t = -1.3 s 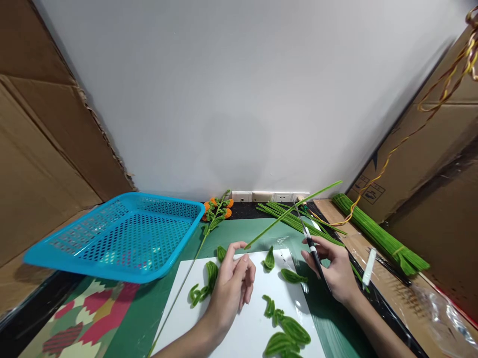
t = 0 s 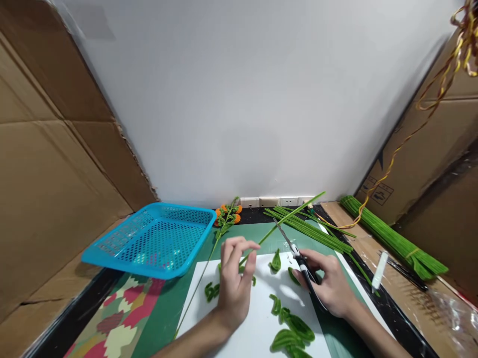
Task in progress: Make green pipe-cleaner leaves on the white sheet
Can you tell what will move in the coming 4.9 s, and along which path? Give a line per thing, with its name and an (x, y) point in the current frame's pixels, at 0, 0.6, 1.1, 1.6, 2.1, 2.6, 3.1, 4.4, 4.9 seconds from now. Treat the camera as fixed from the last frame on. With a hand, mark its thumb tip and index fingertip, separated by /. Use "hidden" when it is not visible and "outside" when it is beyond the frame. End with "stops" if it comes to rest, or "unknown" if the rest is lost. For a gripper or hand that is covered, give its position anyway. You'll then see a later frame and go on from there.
green pipe cleaner: (284, 219) (304, 205) (292, 204) (290, 209) (292, 211) (294, 211) (295, 212) (294, 215) (298, 220)
left hand: (250, 251)/(256, 250) (296, 212)/(291, 214) (286, 207)/(286, 211) (285, 210)/(292, 212) (289, 214)/(293, 214) (289, 213)/(293, 216) (289, 215)/(292, 216) (291, 217)/(294, 220) (295, 223)/(299, 227)

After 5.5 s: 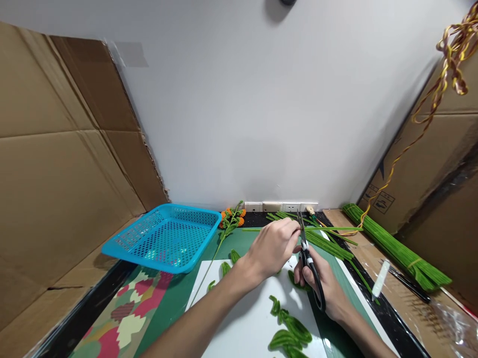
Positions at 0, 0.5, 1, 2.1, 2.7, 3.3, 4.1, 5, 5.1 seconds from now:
black-handled scissors: (306, 255) (308, 255) (306, 255) (304, 251) (319, 241) (320, 240) (317, 241) (304, 249) (304, 249)
green pipe cleaner: (302, 228) (307, 232) (306, 233) (302, 232) (317, 223) (320, 221) (317, 223) (326, 227) (327, 228)
left hand: (298, 232)/(301, 239) (302, 236)/(303, 243) (302, 238)/(302, 243) (299, 236)/(298, 243) (277, 222)/(273, 219) (265, 212)/(262, 219) (265, 214)/(258, 222) (300, 230)/(300, 235) (299, 230)/(299, 234)
right hand: (300, 264)/(293, 256) (309, 267)/(291, 262) (307, 266)/(293, 264) (298, 262)/(292, 254) (309, 245)/(309, 238) (310, 244)/(310, 237) (307, 245)/(308, 237) (296, 256)/(296, 238) (295, 257)/(295, 238)

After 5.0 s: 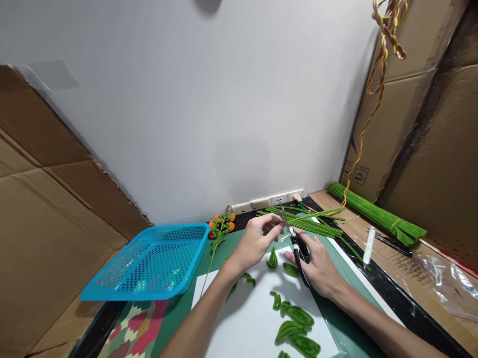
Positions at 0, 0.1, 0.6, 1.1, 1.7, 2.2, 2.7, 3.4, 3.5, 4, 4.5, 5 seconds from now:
green pipe cleaner: (308, 216) (309, 217) (309, 219) (308, 219) (310, 223) (311, 219) (295, 220) (292, 219) (292, 221) (291, 221) (286, 230) hidden
right hand: (287, 251)/(285, 232) (286, 252)/(284, 232) (285, 258)/(280, 236) (287, 255)/(280, 240) (282, 261)/(285, 254) (286, 259)/(286, 247) (286, 259)/(281, 238) (291, 257)/(280, 243) (291, 256)/(280, 245) (291, 257)/(285, 252) (287, 257)/(279, 245) (289, 260)/(280, 243)

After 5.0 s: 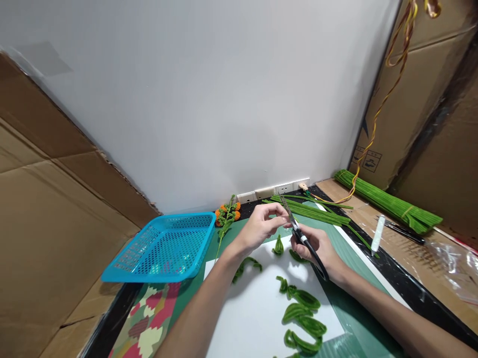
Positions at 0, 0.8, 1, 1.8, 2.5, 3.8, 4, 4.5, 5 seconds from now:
black-handled scissors: (300, 235) (303, 234) (305, 235) (300, 229) (298, 236) (294, 234) (293, 235) (293, 227) (299, 224)
green pipe cleaner: hidden hidden hidden (262, 225) (261, 219) (269, 206) (282, 201) (279, 190) (270, 174)
left hand: (293, 218)/(286, 222) (286, 207)/(284, 213) (284, 204)/(283, 206) (274, 197)/(274, 201) (268, 195)/(268, 198) (269, 198)/(269, 198) (270, 198)/(269, 199) (257, 187)/(254, 192) (254, 189)/(250, 189)
right hand: (293, 246)/(284, 231) (301, 251)/(288, 231) (293, 243)/(293, 227) (307, 238)/(300, 222) (309, 242)/(298, 228) (303, 243)/(297, 234) (301, 245)/(298, 241) (298, 239)/(294, 222) (293, 237)/(292, 222)

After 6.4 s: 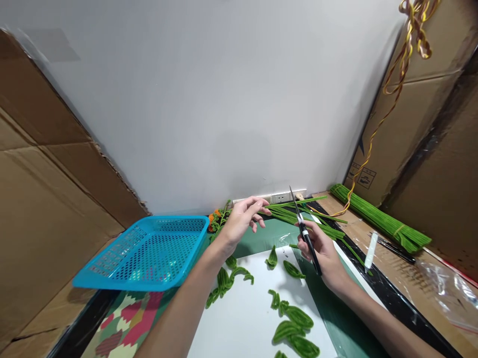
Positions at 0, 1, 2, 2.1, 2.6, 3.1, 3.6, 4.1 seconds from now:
black-handled scissors: (304, 230) (296, 237) (296, 238) (297, 237) (300, 235) (296, 239) stops
green pipe cleaner: (294, 202) (286, 209) (289, 212) (289, 212) (292, 209) (288, 215) stops
left hand: (267, 200)/(268, 205) (284, 214)/(282, 212) (286, 215)/(283, 214) (286, 215)/(279, 207) (282, 214)/(280, 209) (287, 218)/(285, 219) (284, 216)/(282, 216) (283, 216)/(282, 218)
right hand: (295, 242)/(296, 226) (287, 252)/(289, 234) (290, 252)/(287, 235) (291, 250)/(288, 233) (291, 248)/(293, 230) (288, 253)/(288, 235) stops

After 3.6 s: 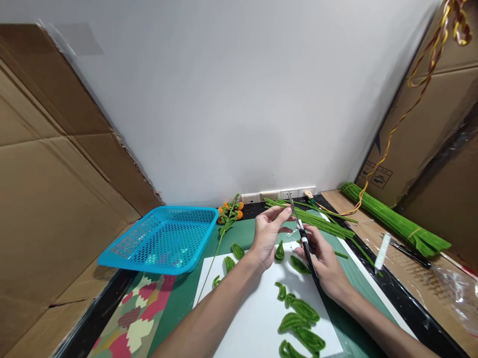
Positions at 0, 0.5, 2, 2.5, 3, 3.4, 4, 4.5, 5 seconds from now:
left hand: (294, 209)/(291, 210) (293, 210)/(290, 212) (295, 211)/(293, 211) (295, 211)/(294, 212) (294, 211)/(291, 214) (292, 211)/(286, 214) (293, 212)/(290, 215) (291, 211)/(286, 213) (285, 205)/(280, 203)

